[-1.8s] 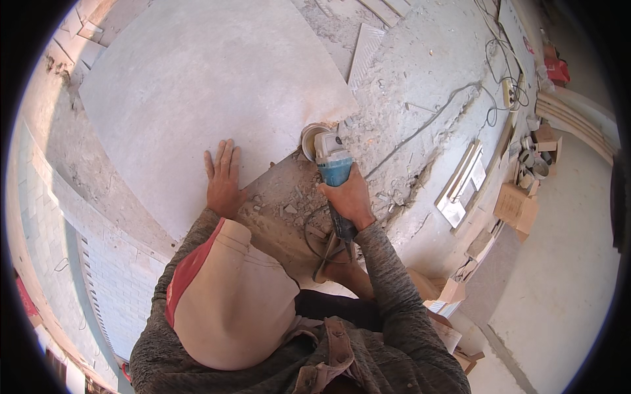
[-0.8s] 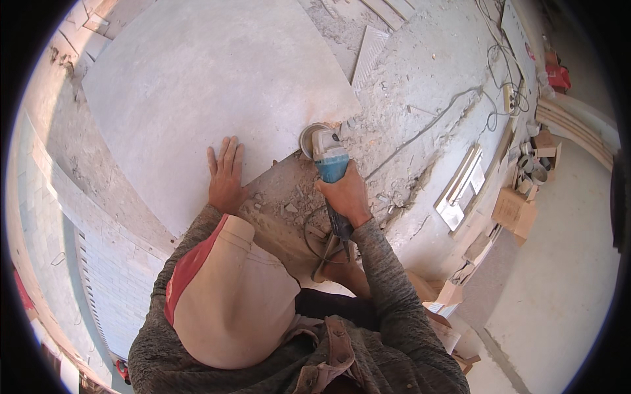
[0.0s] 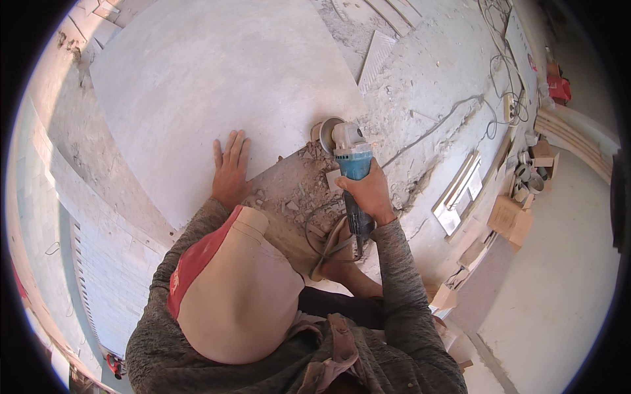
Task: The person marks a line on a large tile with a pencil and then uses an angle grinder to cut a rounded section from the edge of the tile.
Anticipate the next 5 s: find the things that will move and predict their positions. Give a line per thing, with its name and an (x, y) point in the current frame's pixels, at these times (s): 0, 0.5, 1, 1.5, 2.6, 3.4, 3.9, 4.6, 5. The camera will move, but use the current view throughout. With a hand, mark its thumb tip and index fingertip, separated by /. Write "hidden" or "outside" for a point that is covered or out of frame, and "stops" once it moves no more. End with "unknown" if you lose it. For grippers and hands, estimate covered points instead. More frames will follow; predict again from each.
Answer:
blue corded angle grinder: (354, 166) (349, 179) (345, 178) (339, 179) (338, 176) (337, 172) (337, 171) (365, 162) (362, 166)
right hand: (339, 179)/(359, 164) (339, 189)/(342, 175) (337, 188)/(334, 183) (332, 188)/(329, 185) (331, 183)/(330, 181) (329, 179)/(328, 179) (329, 178)/(327, 178) (362, 169)/(351, 162) (355, 174)/(354, 168)

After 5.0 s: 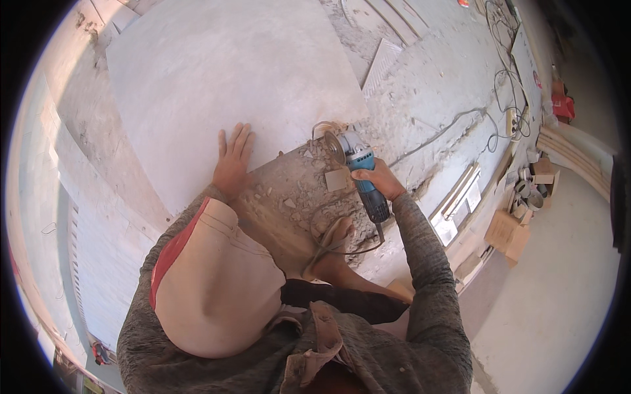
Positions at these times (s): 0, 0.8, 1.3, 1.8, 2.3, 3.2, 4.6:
right hand: (354, 174)/(353, 169) (349, 166)/(349, 162) (349, 164)/(349, 162) (348, 164)/(348, 161) (348, 163)/(347, 159) (351, 172)/(349, 166) (344, 168)/(345, 166)

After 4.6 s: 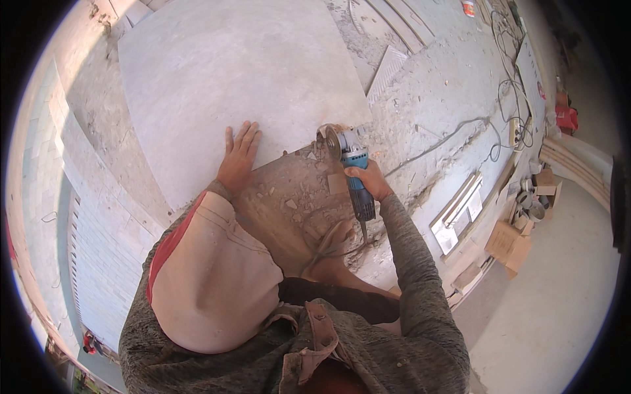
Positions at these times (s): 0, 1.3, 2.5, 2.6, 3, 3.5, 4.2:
blue corded angle grinder: (356, 166) (358, 163) (354, 164) (354, 165) (354, 166) (348, 169) (339, 170)
right hand: (347, 171)/(347, 169) (348, 166)/(348, 165) (344, 169)/(345, 167) (344, 169)/(345, 167) (344, 169)/(344, 167) (338, 171)/(337, 173) (328, 171)/(328, 171)

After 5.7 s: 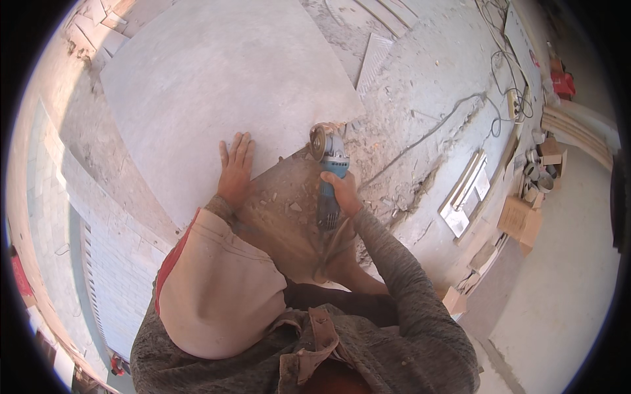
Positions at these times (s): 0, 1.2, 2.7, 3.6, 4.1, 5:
blue corded angle grinder: (334, 172) (374, 162) (378, 138) stops
right hand: (324, 175)/(325, 174) (365, 167)/(364, 162) (371, 147)/(371, 139) stops

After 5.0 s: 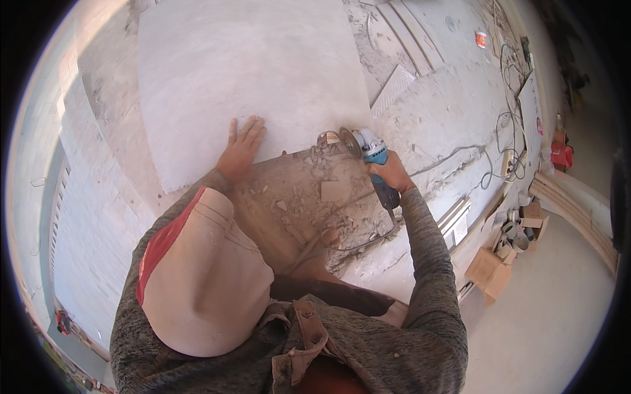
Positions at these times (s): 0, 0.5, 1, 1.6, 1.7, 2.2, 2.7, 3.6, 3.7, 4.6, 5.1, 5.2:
blue corded angle grinder: (377, 162) (362, 174) (354, 175) (352, 174) (353, 172) (349, 177) (348, 175) (347, 176) (347, 176) (333, 178) (323, 177) (323, 177)
right hand: (369, 169)/(369, 161) (352, 178)/(353, 173) (345, 177)/(346, 176) (341, 176)/(344, 175) (341, 174)/(344, 173) (338, 177)/(343, 175) (336, 176)/(342, 173) (335, 177)/(341, 176) (335, 177)/(341, 177) (323, 175)/(325, 176) (314, 171)/(314, 172) (312, 172)/(312, 173)

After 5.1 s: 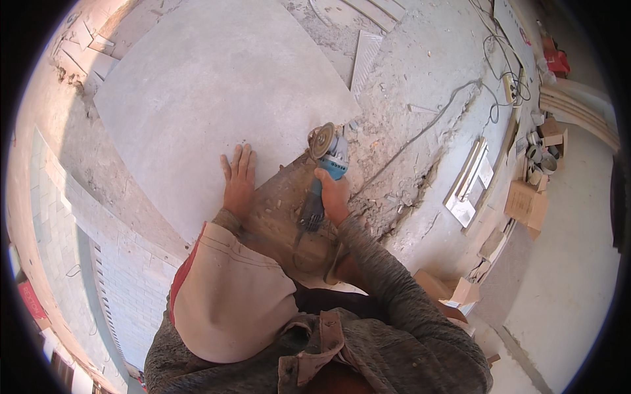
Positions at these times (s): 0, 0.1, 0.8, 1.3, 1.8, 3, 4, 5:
left hand: (260, 183)/(252, 152) (258, 181)/(252, 152) (256, 179)/(253, 152) (253, 180)/(253, 153) (256, 181)/(252, 152) (313, 214)/(306, 183) stops

